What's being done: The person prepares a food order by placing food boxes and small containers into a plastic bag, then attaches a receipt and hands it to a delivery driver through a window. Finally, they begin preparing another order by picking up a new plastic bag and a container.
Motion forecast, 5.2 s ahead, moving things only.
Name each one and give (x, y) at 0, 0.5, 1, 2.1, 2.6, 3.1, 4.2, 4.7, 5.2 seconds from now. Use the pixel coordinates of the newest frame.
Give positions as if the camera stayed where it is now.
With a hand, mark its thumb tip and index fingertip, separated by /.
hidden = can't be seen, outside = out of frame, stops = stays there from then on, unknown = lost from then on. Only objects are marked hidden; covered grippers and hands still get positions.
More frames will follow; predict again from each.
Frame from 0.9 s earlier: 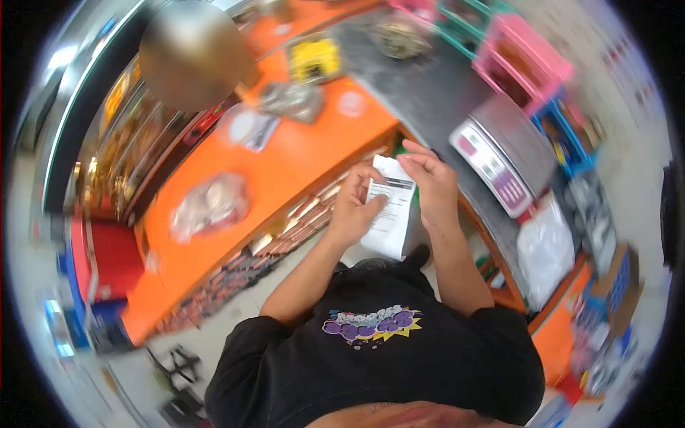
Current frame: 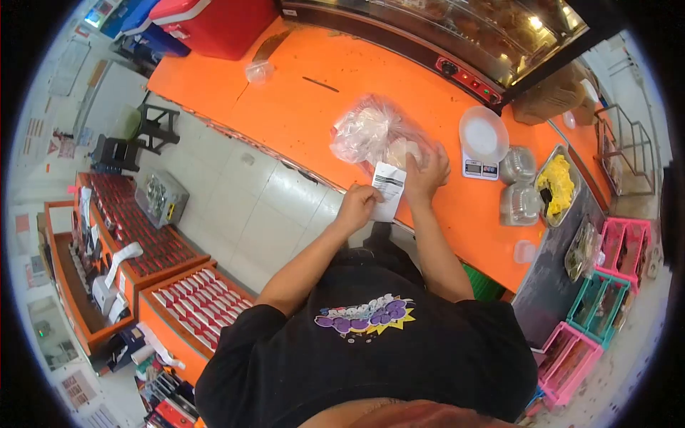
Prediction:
large clear plastic bag of food boxes: (380, 137) (369, 152) hidden outside outside outside outside outside outside
white paper receipt: (387, 193) (385, 192) hidden outside outside outside outside stops
left hand: (372, 197)/(379, 196) (328, 248)/(329, 245) (354, 354)/(352, 350) outside stops
right hand: (406, 154)/(418, 145) (339, 136)/(341, 114) (191, 267)/(192, 228) outside outside outside outside outside outside

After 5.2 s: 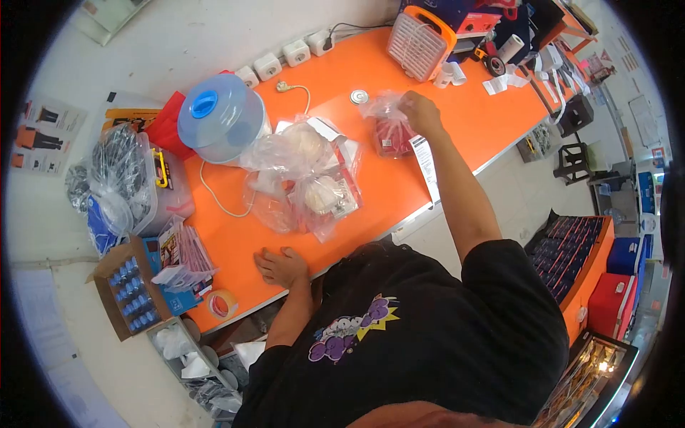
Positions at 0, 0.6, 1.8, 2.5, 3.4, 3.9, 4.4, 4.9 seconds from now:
large clear plastic bag of food boxes: (312, 174) (312, 174) (311, 173) (312, 173) (256, 151) (268, 129) (230, 100) (195, 29)
white paper receipt: (322, 128) (322, 128) (321, 128) (331, 135) (311, 113) (334, 107) (277, 90) (234, 19)
small bag with red box and long receipt: (392, 131) (395, 123) (403, 118) stops
left hand: (282, 247)/(262, 247) (282, 247)/(262, 247) (299, 181)/(276, 171) (277, 142)/(289, 154) outside/(133, 44) unknown
right hand: (399, 109)/(403, 100) (420, 92)/(424, 88) (382, 224)/(390, 193) (383, 227)/(391, 194) unknown

